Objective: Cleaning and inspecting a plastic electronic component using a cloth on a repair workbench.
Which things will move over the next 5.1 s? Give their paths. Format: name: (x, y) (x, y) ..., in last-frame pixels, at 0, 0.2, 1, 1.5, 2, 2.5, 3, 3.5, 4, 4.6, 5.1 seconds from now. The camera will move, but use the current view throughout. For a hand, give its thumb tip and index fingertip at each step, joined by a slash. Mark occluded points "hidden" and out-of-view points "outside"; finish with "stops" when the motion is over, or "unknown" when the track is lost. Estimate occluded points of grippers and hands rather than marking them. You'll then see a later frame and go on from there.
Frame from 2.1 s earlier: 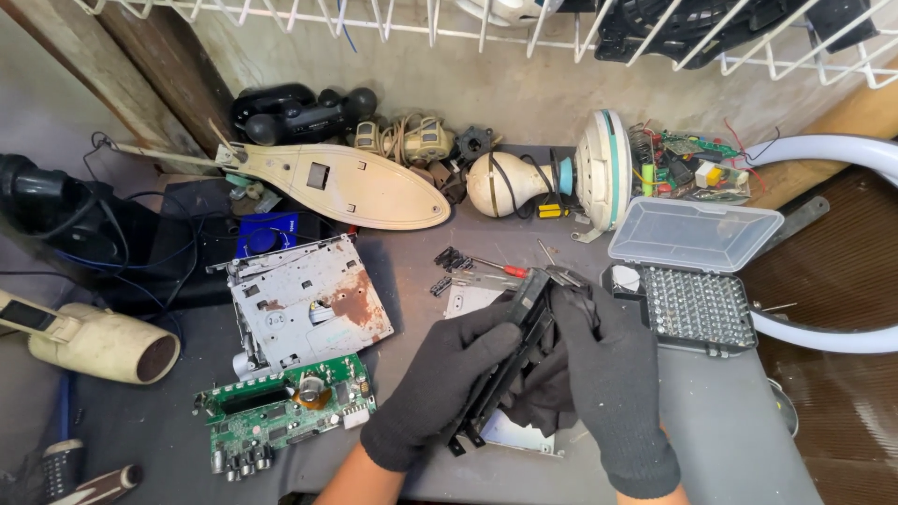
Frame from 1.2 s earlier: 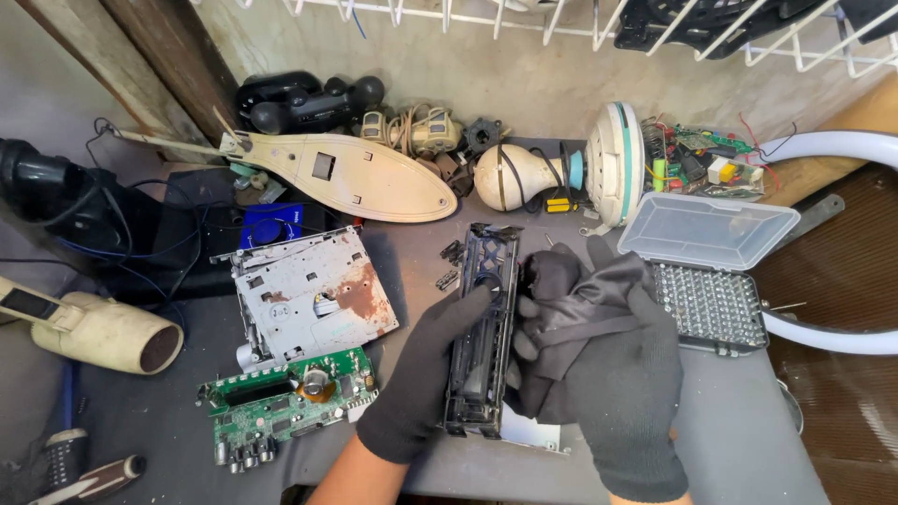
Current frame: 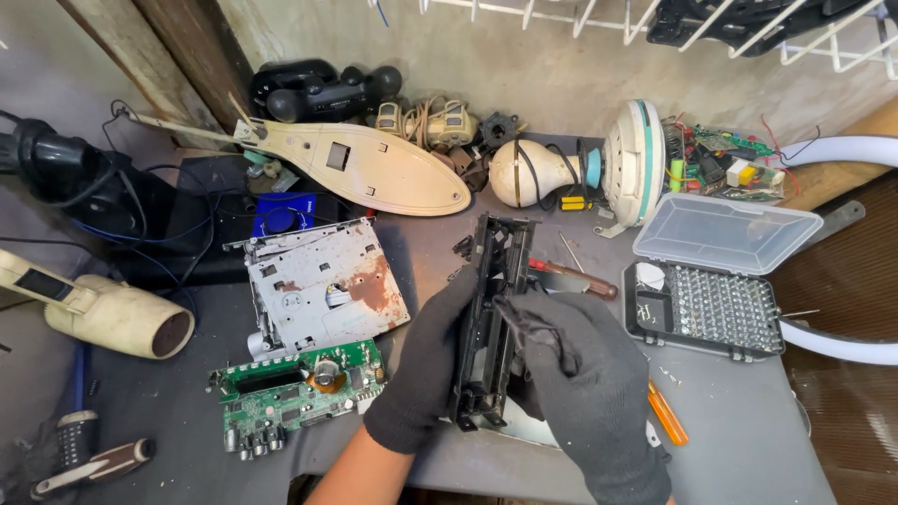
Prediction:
black plastic stereo faceplate: (492, 323) (492, 323) (493, 336) (490, 334) (483, 324) (474, 304) (480, 307) (493, 314) (500, 343) (491, 356) (499, 363)
dark gray cloth: (539, 344) (534, 351) (528, 346) (522, 348) (535, 368) (539, 333) (541, 335) (545, 337) (542, 380) (537, 393) (545, 389)
left hand: (471, 273)/(513, 286) (475, 271)/(525, 274) (484, 276)/(521, 287) (480, 274)/(520, 275) (460, 273)/(503, 305) (430, 272)/(486, 272) (437, 272)/(483, 264) (451, 267)/(494, 257) (492, 274)/(539, 333) (504, 293)/(547, 297) (516, 297)/(539, 315)
right hand: (541, 333)/(523, 299) (540, 345)/(503, 338) (549, 375)/(494, 289) (537, 365)/(478, 309) (579, 358)/(531, 308) (531, 384)/(464, 351) (527, 395)/(460, 348) (532, 382)/(477, 336) (567, 347)/(522, 310) (495, 376)/(496, 331) (523, 334)/(523, 312)

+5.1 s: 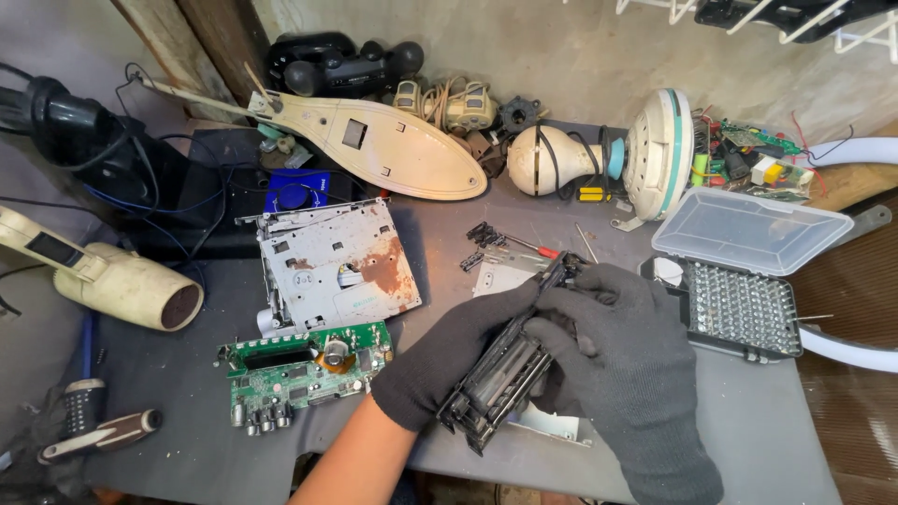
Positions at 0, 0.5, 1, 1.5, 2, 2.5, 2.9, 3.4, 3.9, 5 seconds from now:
dark gray cloth: (558, 379) (563, 381) (567, 378) (569, 375) (565, 375) (558, 377) (555, 378) (550, 380) (545, 386) (537, 374)
left hand: (534, 285)/(556, 304) (537, 294)/(566, 330) (537, 295)/(572, 335) (531, 294)/(556, 335) (515, 297)/(543, 330) (519, 294)/(540, 335) (515, 294)/(534, 324) (516, 293)/(552, 315) (521, 298)/(553, 296) (521, 290)/(543, 296)
right hand: (538, 323)/(539, 300) (590, 302)/(570, 280) (604, 320)/(570, 279) (617, 326)/(569, 279) (610, 339)/(564, 276) (584, 337)/(548, 292) (588, 326)/(537, 299) (580, 347)/(523, 321) (557, 340)/(518, 320) (523, 361)/(493, 332)

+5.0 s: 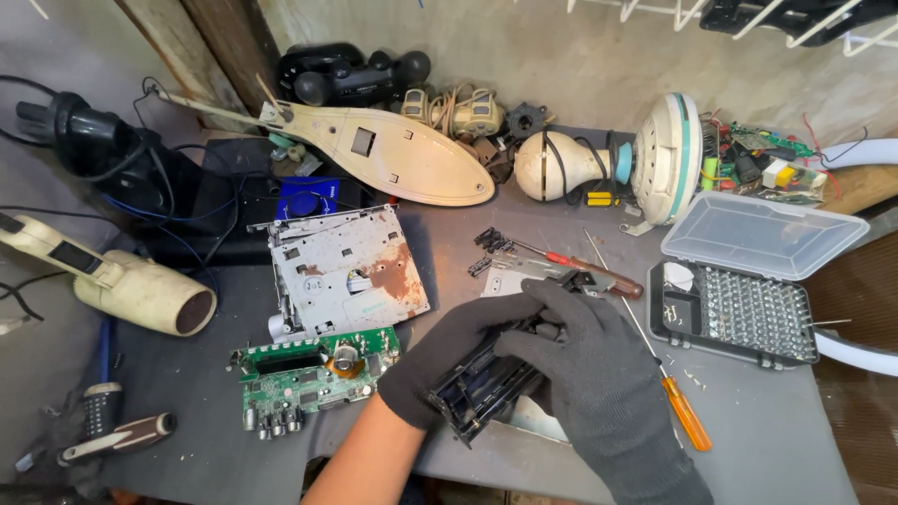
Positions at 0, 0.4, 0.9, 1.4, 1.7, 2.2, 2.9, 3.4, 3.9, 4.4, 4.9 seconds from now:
black plastic stereo faceplate: (505, 365) (502, 366) (497, 369) (507, 366) (514, 361) (494, 384) (544, 413) (596, 383) (597, 367) (600, 344) (606, 338)
dark gray cloth: (547, 386) (546, 387) (535, 395) (559, 389) (589, 379) (578, 395) (607, 398) stops
left hand: (531, 301)/(553, 306) (532, 307)/(541, 308) (537, 332)/(561, 322) (537, 295)/(578, 307) (519, 309)/(555, 333) (512, 330)/(563, 336) (573, 371)/(579, 398) (598, 382)/(609, 361) (576, 361)/(584, 330) (569, 336)/(580, 306) (567, 342)/(575, 305)
right hand: (533, 372)/(503, 342) (534, 372)/(498, 351) (516, 365)/(480, 364) (594, 344)/(522, 335) (657, 308)/(612, 277) (595, 340)/(564, 309) (611, 354)/(608, 328) (691, 342)/(679, 313) (669, 331)/(690, 387) (663, 312)/(652, 275) (662, 312)/(634, 290)

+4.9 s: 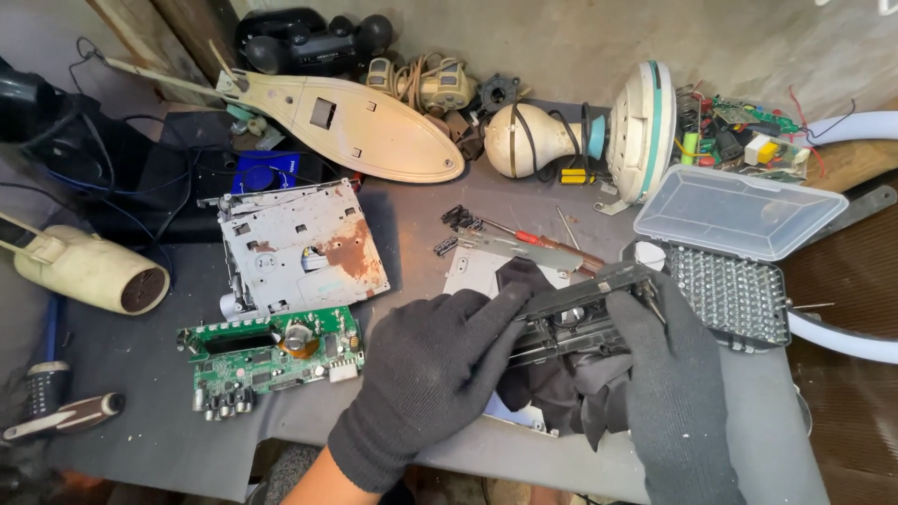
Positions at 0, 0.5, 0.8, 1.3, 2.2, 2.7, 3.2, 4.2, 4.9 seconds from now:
black plastic stereo faceplate: (558, 323) (558, 316) (560, 307) (558, 317) (545, 319) (547, 321) (579, 315) (573, 321) (554, 325)
left hand: (514, 326)/(526, 286) (515, 329)/(521, 292) (516, 317)/(519, 277) (515, 319)/(523, 291) (504, 316)/(527, 286) (498, 323)/(507, 311) (492, 327)/(508, 310) (489, 329)/(487, 336) (493, 325)/(480, 338)
right hand: (619, 296)/(595, 271) (583, 301)/(593, 259) (556, 300)/(676, 243) (587, 306)/(617, 248) (577, 302)/(602, 252) (591, 297)/(620, 252) (633, 289)/(657, 244) (629, 289)/(657, 245) (597, 299)/(627, 253)

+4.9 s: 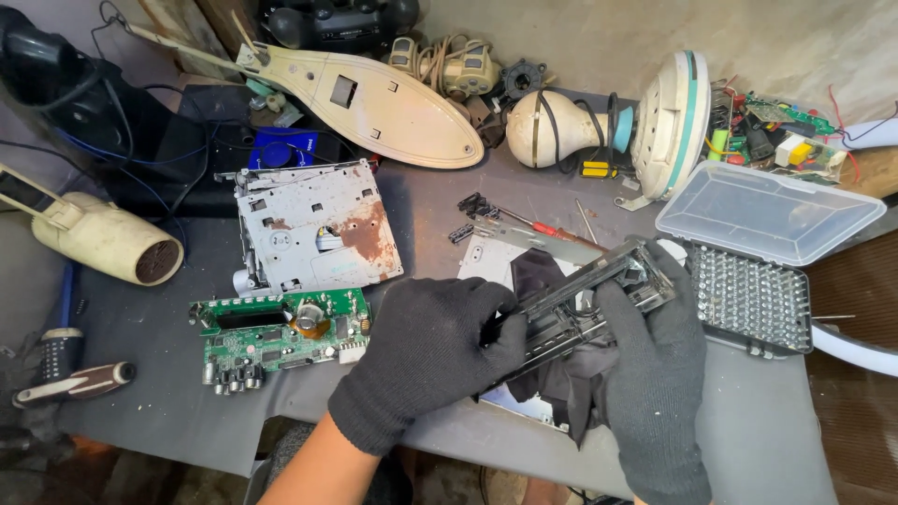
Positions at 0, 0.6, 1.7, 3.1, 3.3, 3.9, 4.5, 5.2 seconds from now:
black plastic stereo faceplate: (568, 316) (574, 309) (556, 312) (552, 299) (582, 282) (560, 272) (489, 272) (431, 272)
dark gray cloth: (565, 376) (565, 376) (565, 376) (565, 376) (565, 376) (565, 376) (552, 384) (536, 342)
left hand: (508, 312)/(494, 325) (527, 305)/(525, 297) (514, 310)/(538, 280) (541, 291)/(536, 263) (498, 271)/(496, 246) (474, 244)/(507, 230) (489, 266)/(511, 239) (404, 262)/(466, 242)
right hand: (612, 292)/(644, 247) (609, 297)/(639, 253) (563, 306)/(575, 267) (556, 305)/(566, 267) (634, 274)/(660, 265) (616, 277)/(605, 261) (555, 301)/(546, 267) (559, 304)/(587, 234)

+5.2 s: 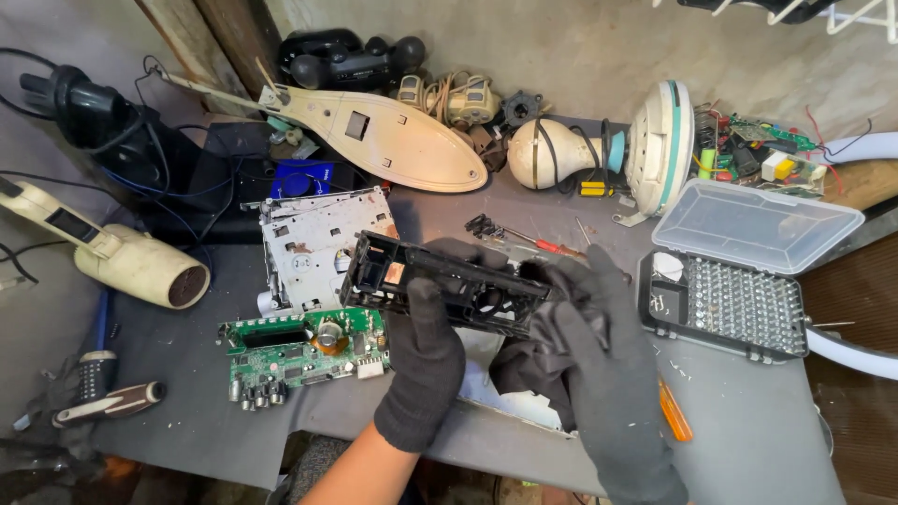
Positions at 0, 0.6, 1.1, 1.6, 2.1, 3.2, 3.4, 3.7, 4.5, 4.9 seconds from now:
black plastic stereo faceplate: (446, 288) (428, 330) (434, 337) (442, 295) (451, 267) (421, 256) (422, 255) (455, 264) (470, 256) (463, 253)
dark gray cloth: (544, 344) (535, 335) (543, 338) (541, 332) (536, 336) (562, 349) (552, 345) (531, 336) (531, 320) (534, 326)
left hand: (423, 279)/(477, 260) (427, 357)/(465, 288) (426, 359)/(471, 296) (503, 318)/(497, 278) (472, 298)/(512, 279) (414, 271)/(482, 300) (412, 274)/(486, 301) (457, 312)/(517, 276) (478, 276)/(494, 310) (465, 282)/(513, 296)
right hand: (565, 315)/(588, 250) (505, 345)/(514, 369) (506, 351)/(510, 377) (556, 334)/(560, 366) (509, 350)/(508, 340) (577, 349)/(574, 329) (558, 345)/(542, 324) (565, 386)/(512, 336) (536, 372)/(499, 356) (534, 374)/(506, 360)

